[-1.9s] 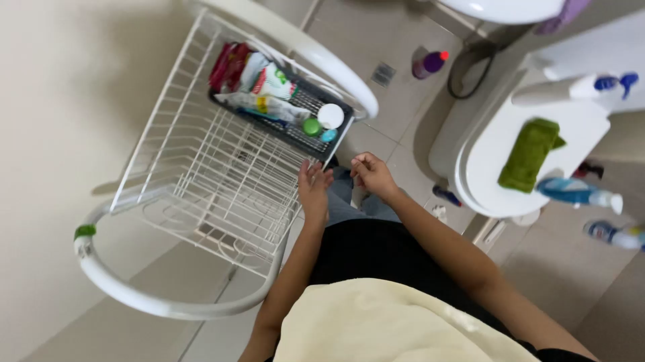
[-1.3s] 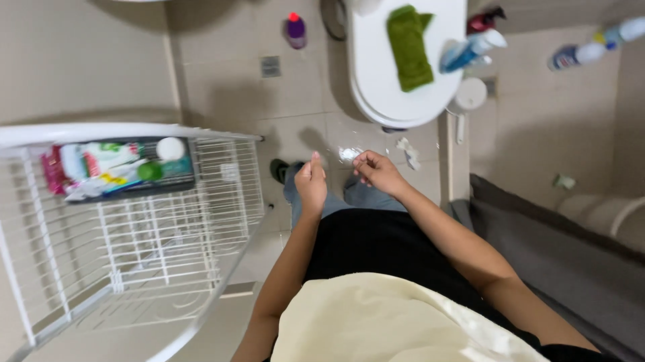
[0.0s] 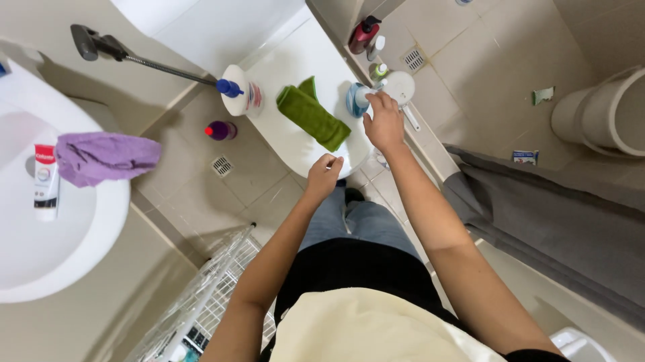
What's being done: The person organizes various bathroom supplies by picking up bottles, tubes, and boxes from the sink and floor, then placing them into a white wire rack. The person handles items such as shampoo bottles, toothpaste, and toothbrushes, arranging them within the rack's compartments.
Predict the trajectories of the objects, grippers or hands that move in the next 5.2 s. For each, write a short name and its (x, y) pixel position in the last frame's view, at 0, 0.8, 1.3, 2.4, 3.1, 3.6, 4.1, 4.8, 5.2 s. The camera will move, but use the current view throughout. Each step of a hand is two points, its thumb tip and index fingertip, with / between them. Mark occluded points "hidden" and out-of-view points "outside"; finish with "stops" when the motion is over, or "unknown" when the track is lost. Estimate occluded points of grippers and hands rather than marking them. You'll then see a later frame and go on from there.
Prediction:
white bottle with blue pump: (240, 94) (240, 94) (239, 92) (304, 244) outside outside outside outside outside
blue bottle with white pump: (360, 100) (357, 121) (317, 136) (344, 227) (324, 340) outside outside outside outside
left hand: (342, 160)/(340, 165) (320, 148)/(321, 152) (236, 95)/(215, 95) (313, 253)/(302, 250) outside outside outside outside outside
right hand: (365, 116)/(367, 98) (361, 123)/(356, 107) (323, 147)/(320, 131) (355, 244)/(346, 230) outside/(319, 357) outside outside outside outside

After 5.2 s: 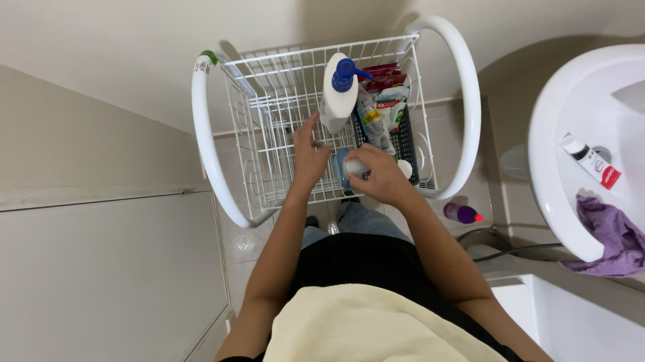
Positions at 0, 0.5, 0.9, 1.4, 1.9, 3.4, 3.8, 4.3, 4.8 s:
blue bottle with white pump: (349, 168) (345, 164) (344, 164) (344, 158) (346, 151) (343, 145) (351, 142) stops
left hand: (326, 145)/(318, 110) (355, 171)/(342, 143) (355, 168)/(343, 146) (355, 162)/(334, 141) (356, 163)/(333, 139) (326, 145)/(325, 128) (334, 144)/(335, 126) (338, 141)/(339, 121) (342, 150)/(332, 129)
right hand: (348, 175)/(347, 159) (338, 162)/(340, 150) (338, 153)/(351, 147) (359, 147)/(348, 142) (361, 142)/(355, 132) (341, 167)/(359, 145) (341, 160)/(362, 140) (342, 153)/(359, 136) (340, 153)/(363, 134)

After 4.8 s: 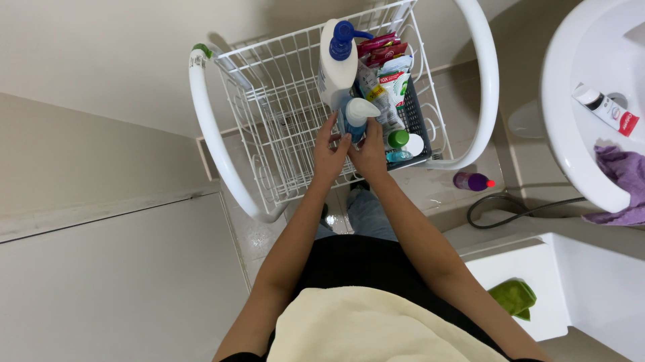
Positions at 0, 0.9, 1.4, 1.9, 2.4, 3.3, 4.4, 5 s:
red bottle with black pump: hidden (513, 346) (513, 346) (513, 346) (513, 346) (513, 346) (519, 347) (527, 358)
left hand: (348, 132)/(335, 111) (353, 226)/(353, 205) (406, 343)/(419, 333) outside outside outside outside outside
right hand: (346, 136)/(368, 112) (361, 235)/(376, 223) outside/(434, 361) outside outside outside (522, 351)/(518, 349) (529, 356)/(530, 354)

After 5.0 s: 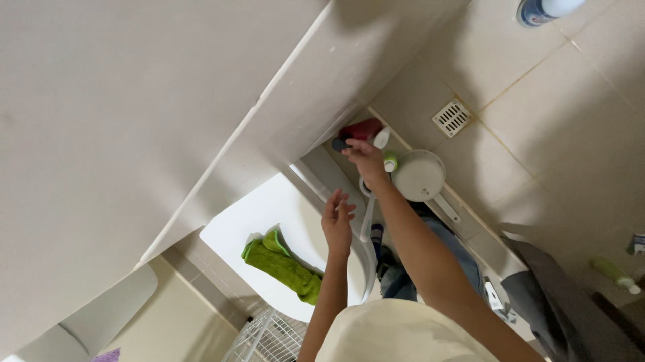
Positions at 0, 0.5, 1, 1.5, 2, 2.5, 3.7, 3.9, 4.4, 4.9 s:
red bottle with black pump: (361, 132) (342, 186) (394, 275) (429, 312) (472, 277) (577, 285) (614, 283) (609, 279) (596, 272) (589, 262)
left hand: (341, 203)/(340, 190) (338, 223)/(320, 203) (387, 329)/(380, 313) (436, 357)/(436, 344) (492, 322)/(491, 310) (593, 334)/(596, 327) (618, 318)/(626, 314) (612, 315)/(620, 311) (601, 308)/(608, 304) (594, 302)/(604, 297)
right hand: (347, 151)/(348, 141) (338, 212)/(336, 205) (392, 333)/(388, 324) (443, 354)/(444, 342) (535, 278)/(528, 259) (636, 299)/outside outside outside outside outside

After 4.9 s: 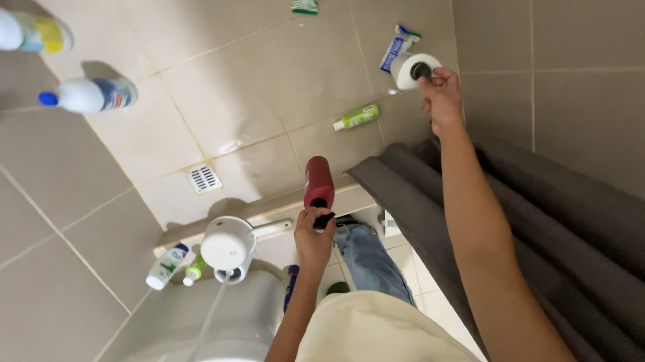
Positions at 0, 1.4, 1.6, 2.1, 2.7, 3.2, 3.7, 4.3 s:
red bottle with black pump: (319, 184) outside outside outside outside outside outside outside
white bottle with black pump: (414, 71) outside outside outside outside outside outside outside
left hand: (335, 221)/(329, 213) outside outside outside outside outside outside outside
right hand: (422, 78)/(437, 71) outside outside outside outside outside outside outside

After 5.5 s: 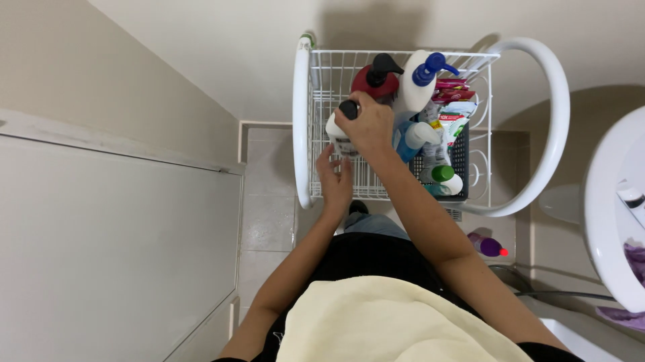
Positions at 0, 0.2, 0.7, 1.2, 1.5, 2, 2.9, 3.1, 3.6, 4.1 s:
white bottle with black pump: (343, 129) (328, 111) (329, 87) stops
left hand: (346, 159)/(332, 145) (357, 148)/(339, 126) (351, 141)/(332, 122) (346, 128)/(327, 111) (346, 121)/(327, 104) (344, 118)/(319, 98) (351, 155)/(335, 136) (353, 184)/(348, 161) (338, 257)/(344, 230) (352, 339)/(369, 322)
right hand: (338, 109)/(350, 100) (325, 97)/(338, 86) (337, 144)/(343, 134) (331, 127)/(330, 112) (331, 118)/(335, 103) (349, 115)/(351, 111) (353, 142)/(356, 137) (355, 164)/(357, 158) (343, 246)/(347, 236) (355, 344)/(362, 338)

